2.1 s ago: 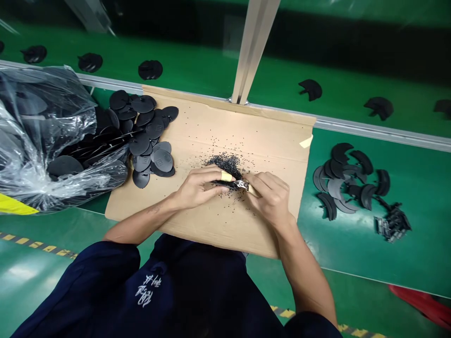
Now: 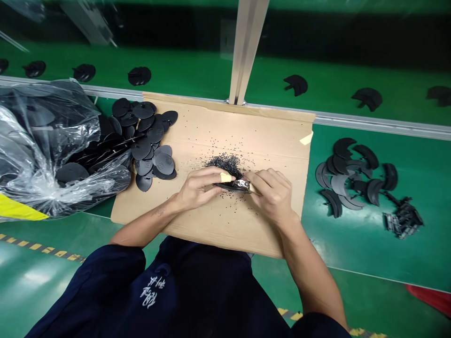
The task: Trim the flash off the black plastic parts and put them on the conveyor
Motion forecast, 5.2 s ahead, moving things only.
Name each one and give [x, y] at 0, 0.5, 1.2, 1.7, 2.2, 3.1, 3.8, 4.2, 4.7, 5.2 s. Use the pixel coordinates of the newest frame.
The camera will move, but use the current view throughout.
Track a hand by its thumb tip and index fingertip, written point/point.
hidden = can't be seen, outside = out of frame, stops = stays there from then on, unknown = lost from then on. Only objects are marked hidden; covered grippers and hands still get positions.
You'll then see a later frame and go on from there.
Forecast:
small flush cutters with yellow handles: [245, 186] [251, 183] [247, 182] [255, 180] [247, 183] [284, 181] [264, 179] [269, 176] [265, 178] [265, 180]
round black plastic assembly: [229, 186] [231, 190] [227, 186] [227, 156] [202, 81] [184, 71] stops
black crescent plastic part: [297, 84] [297, 84] [297, 84] [297, 84] [297, 84] [273, 155] [242, 171] [243, 178] stops
black oval plastic disc: [169, 118] [169, 118] [169, 118] [169, 118] [169, 118] [169, 118] [176, 116] [234, 174] [234, 180] [232, 180]
left hand: [224, 184]/[234, 178] [225, 189]/[235, 181] [222, 178]/[230, 175] [224, 148]/[228, 152] [201, 84]/[202, 87] [270, 148]/[270, 151] [177, 124]/[181, 120] [229, 159]/[237, 158] [237, 170]/[234, 166] [238, 171]/[234, 166]
right hand: [250, 177]/[241, 176] [250, 179]/[240, 176] [248, 178]/[241, 175] [257, 174]/[247, 170] [256, 179]/[246, 176] [277, 169]/[298, 150] [253, 172]/[253, 171] [250, 171]/[255, 175] [246, 173]/[251, 178] [244, 173]/[250, 179]

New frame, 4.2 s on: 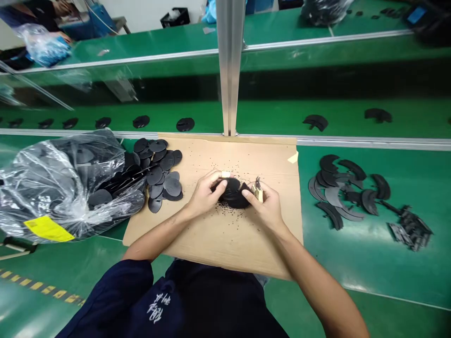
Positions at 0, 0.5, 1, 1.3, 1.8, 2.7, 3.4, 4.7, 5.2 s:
small flush cutters with yellow handles: [259, 191] [255, 192] [255, 194] [253, 195] [252, 205] [251, 203] [238, 202] [241, 204] [244, 199]
black crescent plastic part: [240, 195] [240, 197] [239, 198] [239, 198] [237, 200] [234, 199] [224, 202] stops
black oval plastic disc: [228, 191] [229, 195] [228, 196] [229, 196] [225, 196] [223, 198] stops
left hand: [224, 179]/[231, 178] [231, 186]/[229, 184] [232, 188]/[230, 185] [232, 189]/[231, 191] [233, 198]/[238, 189] [231, 200]/[236, 189] [229, 206]/[231, 197] [228, 198]/[231, 192] [226, 199]/[231, 195]
right hand: [241, 187]/[248, 191] [238, 189]/[244, 194] [236, 189]/[243, 194] [236, 191]/[241, 193] [239, 199]/[237, 197] [236, 199]/[234, 196] [236, 199]/[230, 195] [238, 198]/[232, 199] [247, 195]/[237, 191]

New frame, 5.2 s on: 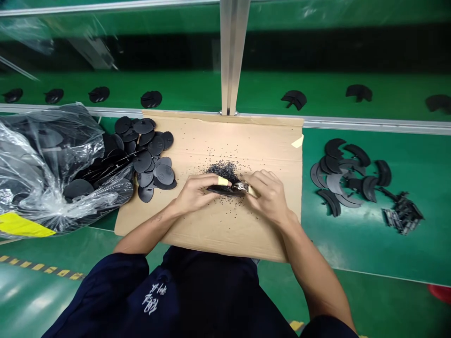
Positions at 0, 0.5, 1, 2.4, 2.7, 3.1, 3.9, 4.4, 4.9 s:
small flush cutters with yellow handles: [245, 188] [242, 191] [242, 193] [244, 189] [241, 185] [243, 188] [256, 180] [265, 180] [263, 179]
black crescent plastic part: [227, 190] [226, 193] [227, 193] [197, 93] [174, 100] stops
black crescent plastic part: [294, 99] [294, 99] [294, 99] [294, 99] [294, 99] [291, 98] [240, 174] [243, 177] [247, 180]
black oval plastic disc: [220, 189] [219, 192] [220, 193] [194, 93] [172, 101] stops
black oval plastic disc: hidden hidden hidden hidden hidden hidden hidden [148, 105] [234, 177]
left hand: [226, 189]/[232, 185] [227, 195]/[233, 186] [229, 196]/[234, 187] [190, 87]/[194, 90] [220, 123]/[213, 129] [287, 105]/[288, 107] [156, 118]/[154, 112] [147, 111]/[144, 111] [241, 180]/[237, 177]
right hand: [248, 183]/[237, 179] [246, 184]/[236, 182] [243, 183]/[237, 186] [240, 188]/[238, 178] [238, 190]/[231, 184] [251, 184]/[239, 176] [250, 177]/[246, 174] [248, 174]/[252, 179] [245, 177]/[249, 181]

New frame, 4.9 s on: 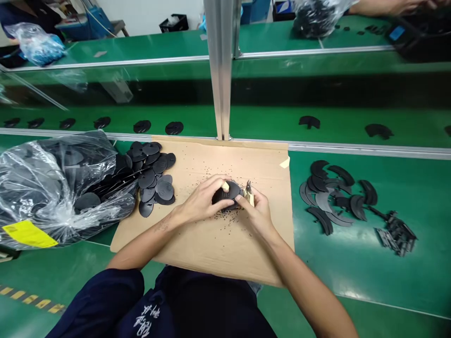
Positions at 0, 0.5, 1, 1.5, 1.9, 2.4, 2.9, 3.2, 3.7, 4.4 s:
small flush cutters with yellow handles: [249, 194] [244, 199] [241, 204] [237, 210] [235, 208] [235, 210] [236, 201] [233, 205] [232, 206] [239, 202]
black crescent plastic part: [233, 193] [228, 198] [224, 200] [220, 204] [219, 203] [219, 204] [215, 199] [215, 202] [215, 204] [219, 199]
black oval plastic disc: [225, 192] [217, 196] [214, 199] [212, 203] [211, 203] [212, 203] [208, 200] [209, 202] [210, 204] [212, 199]
left hand: [231, 195]/[227, 192] [222, 188]/[222, 180] [223, 199]/[224, 189] [220, 206]/[224, 192] [220, 204]/[223, 192] [220, 205]/[223, 195] [221, 204]/[221, 196] [221, 208]/[223, 199] [221, 209]/[223, 201] [219, 201]/[220, 194]
right hand: [233, 192]/[238, 196] [227, 198]/[234, 199] [224, 201]/[227, 196] [226, 205]/[221, 202] [225, 205]/[220, 202] [225, 206]/[220, 204] [232, 199]/[226, 193] [232, 201]/[225, 197] [233, 201]/[228, 199] [228, 201]/[226, 194]

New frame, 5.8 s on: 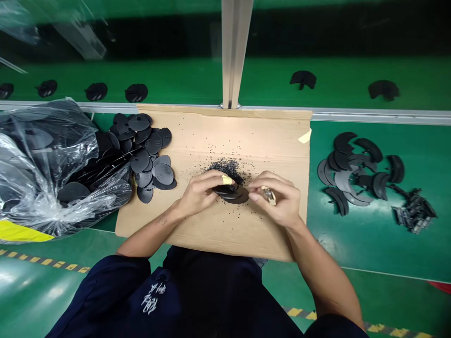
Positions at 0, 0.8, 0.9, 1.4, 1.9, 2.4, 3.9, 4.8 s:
small flush cutters with yellow handles: [268, 195] [247, 190] [247, 190] [247, 191] [248, 190] [254, 186] [245, 187] [276, 183]
black crescent plastic part: [233, 194] [232, 194] [232, 194] [233, 195] [236, 198] [232, 187] [175, 90] [175, 90]
black crescent plastic part: [303, 79] [303, 79] [303, 79] [303, 79] [303, 79] [303, 79] [301, 76] [258, 189]
black oval plastic disc: [225, 190] [225, 191] [225, 191] [226, 193] [228, 196] [226, 186] [173, 92] [173, 92]
left hand: [218, 185]/[234, 182] [227, 189]/[237, 184] [227, 189]/[237, 184] [225, 189]/[236, 185] [226, 192]/[238, 186] [223, 184]/[234, 178] [312, 97]/[309, 89] [146, 111]/[147, 109]
right hand: [245, 192]/[242, 186] [247, 183]/[238, 177] [247, 182]/[240, 177] [248, 183]/[241, 177] [249, 182]/[244, 182] [249, 182]/[243, 178] [247, 188]/[241, 179] [259, 175]/[259, 174]

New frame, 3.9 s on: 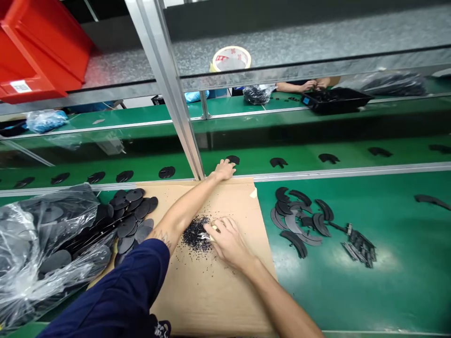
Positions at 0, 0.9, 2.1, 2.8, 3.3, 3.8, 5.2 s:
small flush cutters with yellow handles: [207, 236] [221, 225] [217, 223] [216, 224] [217, 229] [212, 238] [209, 239]
black crescent plastic part: [233, 161] [184, 237] [178, 220] [178, 220] [174, 222] [165, 222] [164, 226]
black oval plastic disc: hidden [133, 192] [195, 232] [195, 233] [189, 235] [184, 235] [184, 240]
left hand: [242, 170]/[241, 166] [136, 184]/[137, 183] [193, 229]/[196, 216] [194, 230]/[194, 219] [192, 229]/[197, 223] [190, 236]/[196, 223] [190, 240]/[191, 228]
right hand: [209, 236]/[203, 229] [210, 221]/[210, 220] [201, 223]/[210, 226] [200, 224]/[209, 227] [199, 228]/[206, 229] [198, 237]/[198, 234] [197, 239]/[194, 237]

